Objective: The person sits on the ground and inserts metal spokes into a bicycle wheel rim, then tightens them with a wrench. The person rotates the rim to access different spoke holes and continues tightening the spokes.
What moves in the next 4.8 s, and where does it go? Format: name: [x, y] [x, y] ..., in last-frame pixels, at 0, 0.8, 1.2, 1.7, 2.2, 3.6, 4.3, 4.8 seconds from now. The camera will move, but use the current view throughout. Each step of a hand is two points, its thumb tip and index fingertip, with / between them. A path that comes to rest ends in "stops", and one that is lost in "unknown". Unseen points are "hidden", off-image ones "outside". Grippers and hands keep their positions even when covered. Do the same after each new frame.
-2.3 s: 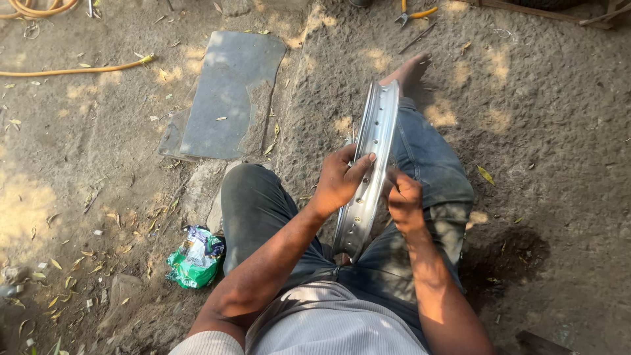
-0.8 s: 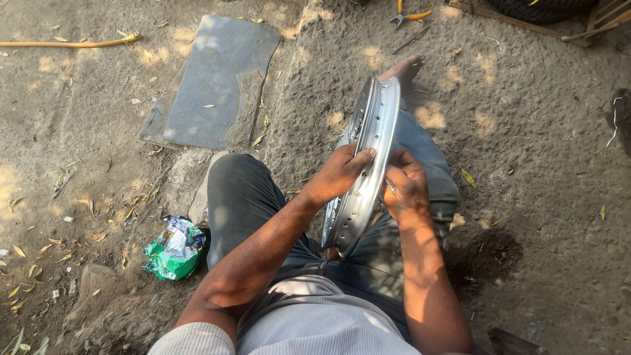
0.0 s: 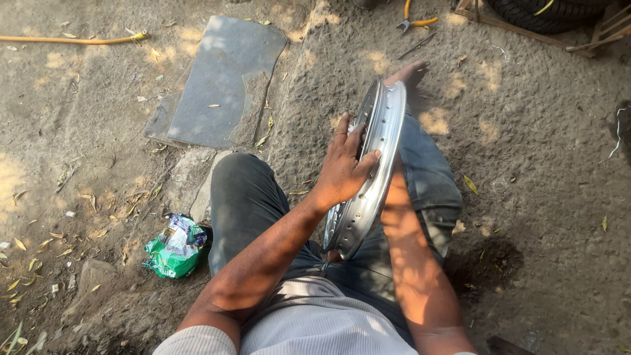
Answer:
small metal wrench: hidden hidden [397, 171] [406, 174] [406, 198] [401, 196] hidden hidden
left hand: [377, 151]/[361, 126] [348, 169]/[354, 170] [377, 174]/[380, 162] [368, 178]/[368, 157] [379, 161]/[387, 159] [372, 166]/[379, 166] [362, 156]/[374, 155] [375, 157]/[366, 160]
right hand: [379, 142]/[367, 130] [383, 149]/[371, 139] [413, 166]/[398, 162] [420, 168]/[407, 163] [416, 196]/[409, 190] [399, 182]/[388, 196] [389, 188]/[385, 179] [386, 166]/[383, 161]

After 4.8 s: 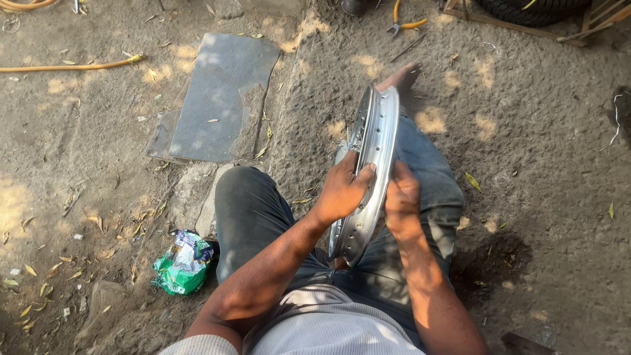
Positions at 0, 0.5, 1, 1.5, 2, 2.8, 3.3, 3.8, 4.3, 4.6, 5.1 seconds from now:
small metal wrench: hidden hidden hidden hidden hidden [382, 154] [404, 162] [412, 196] [395, 199] hidden hidden
left hand: [370, 166]/[362, 169] [367, 167]/[370, 174] [368, 169]/[360, 146] [370, 176]/[350, 137] [360, 200]/[360, 211] [363, 168]/[362, 164] [386, 174]/[385, 163] [366, 163]/[373, 155] [368, 166]/[376, 163] [367, 164]/[372, 164] [366, 168]/[377, 166]
right hand: [381, 174]/[378, 169] [392, 175]/[390, 173] [380, 161]/[374, 144] [370, 164]/[361, 144] [372, 149]/[358, 153] [368, 174]/[365, 162] [399, 173]/[389, 164] [405, 185]/[393, 181] [394, 186]/[386, 190] [392, 186]/[383, 194] [388, 192]/[382, 194]

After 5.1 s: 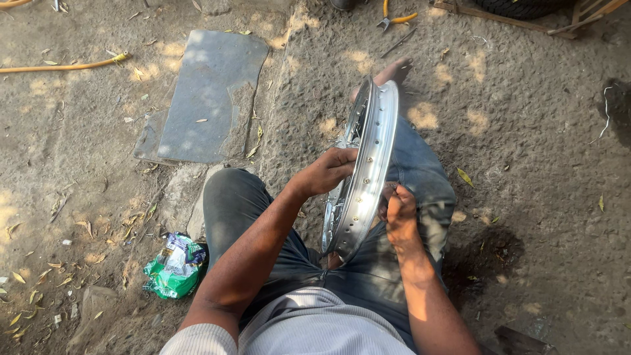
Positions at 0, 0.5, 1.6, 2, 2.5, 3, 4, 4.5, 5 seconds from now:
small metal wrench: hidden hidden hidden [398, 164] hidden hidden [357, 156] [392, 149] [400, 174]
left hand: [362, 167]/[373, 165] [360, 168]/[367, 170] [366, 163]/[361, 179] [367, 163]/[363, 178] [364, 164]/[350, 126] [372, 179]/[353, 150] [353, 167]/[353, 166] [380, 166]/[378, 153] [361, 161]/[370, 157]
right hand: [385, 191]/[379, 193] [382, 187]/[376, 194] [381, 177]/[382, 170] [385, 166]/[381, 164] [373, 163]/[360, 152] [368, 161]/[354, 151] [364, 170]/[353, 166] [396, 162]/[393, 159] [404, 167]/[395, 167]

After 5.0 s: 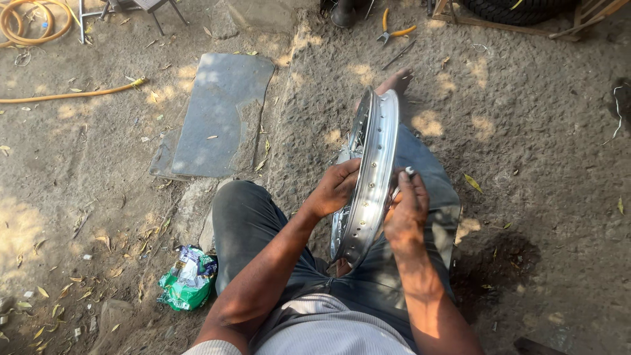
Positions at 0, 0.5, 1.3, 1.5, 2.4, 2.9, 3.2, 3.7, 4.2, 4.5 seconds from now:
left hand: [364, 170]/[372, 166] [369, 173]/[373, 173] [363, 172]/[371, 170] [364, 173]/[372, 169] [373, 169]/[366, 173] [371, 171]/[376, 173] [372, 172]/[378, 173] [370, 171]/[359, 140] [375, 180]/[353, 166] [365, 204]/[361, 214]
right hand: [407, 174]/[397, 175] [404, 169]/[394, 177] [396, 169]/[386, 179] [395, 170]/[386, 177] [374, 190]/[376, 180] [391, 179]/[391, 172] [392, 177]/[389, 172] [370, 178]/[365, 160] [378, 175]/[367, 146] [379, 171]/[372, 149]

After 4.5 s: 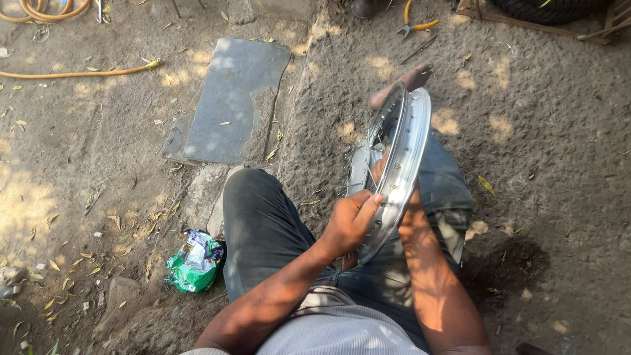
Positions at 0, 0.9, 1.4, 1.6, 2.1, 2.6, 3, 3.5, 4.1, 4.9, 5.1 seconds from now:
small metal wrench: hidden [373, 163] [422, 175] [429, 175] [422, 183] [416, 184] hidden hidden hidden [414, 183] hidden
left hand: [380, 199]/[374, 209] [366, 142]/[356, 157] [422, 165]/[398, 165] [426, 185]/[402, 165] [389, 171]/[395, 170] [390, 169]/[391, 169] [386, 174]/[394, 173] [387, 168]/[391, 168] [385, 162]/[392, 171] [387, 161]/[377, 175] [389, 162]/[378, 176]
right hand: [395, 167]/[389, 145] [387, 173]/[381, 163] [418, 181]/[412, 173] [433, 175]/[425, 173] [417, 177]/[410, 180] [409, 181]/[405, 182] [406, 183]/[402, 183] [406, 181]/[403, 182] [421, 183]/[427, 164] [419, 179]/[423, 177] [410, 182]/[412, 176]

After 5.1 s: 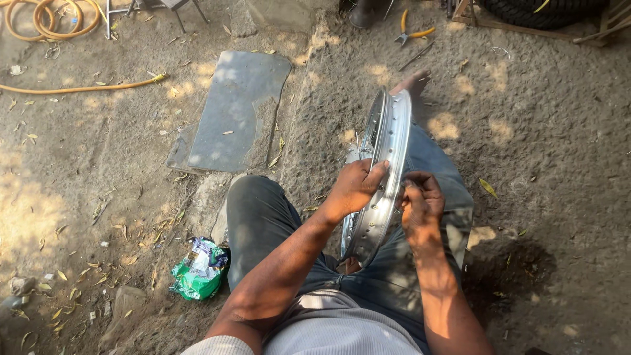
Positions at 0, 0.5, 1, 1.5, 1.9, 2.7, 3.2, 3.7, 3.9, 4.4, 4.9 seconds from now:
small metal wrench: hidden hidden hidden hidden hidden [405, 154] [405, 169] [407, 202] [406, 216] stops
left hand: [385, 163]/[375, 178] [385, 162]/[380, 172] [384, 166]/[374, 147] [382, 179]/[366, 163] [364, 195]/[370, 196] [404, 184]/[399, 171] [404, 185]/[402, 156] [384, 171]/[395, 173] [385, 176]/[392, 176] stops
right hand: [407, 182]/[409, 176] [398, 192]/[400, 186] [396, 161]/[390, 149] [382, 170]/[373, 156] [384, 174]/[376, 160] [422, 175]/[390, 169] [419, 151]/[398, 155] [404, 197]/[395, 201] [392, 204]/[396, 215] [396, 209]/[394, 215] [391, 206]/[391, 211]

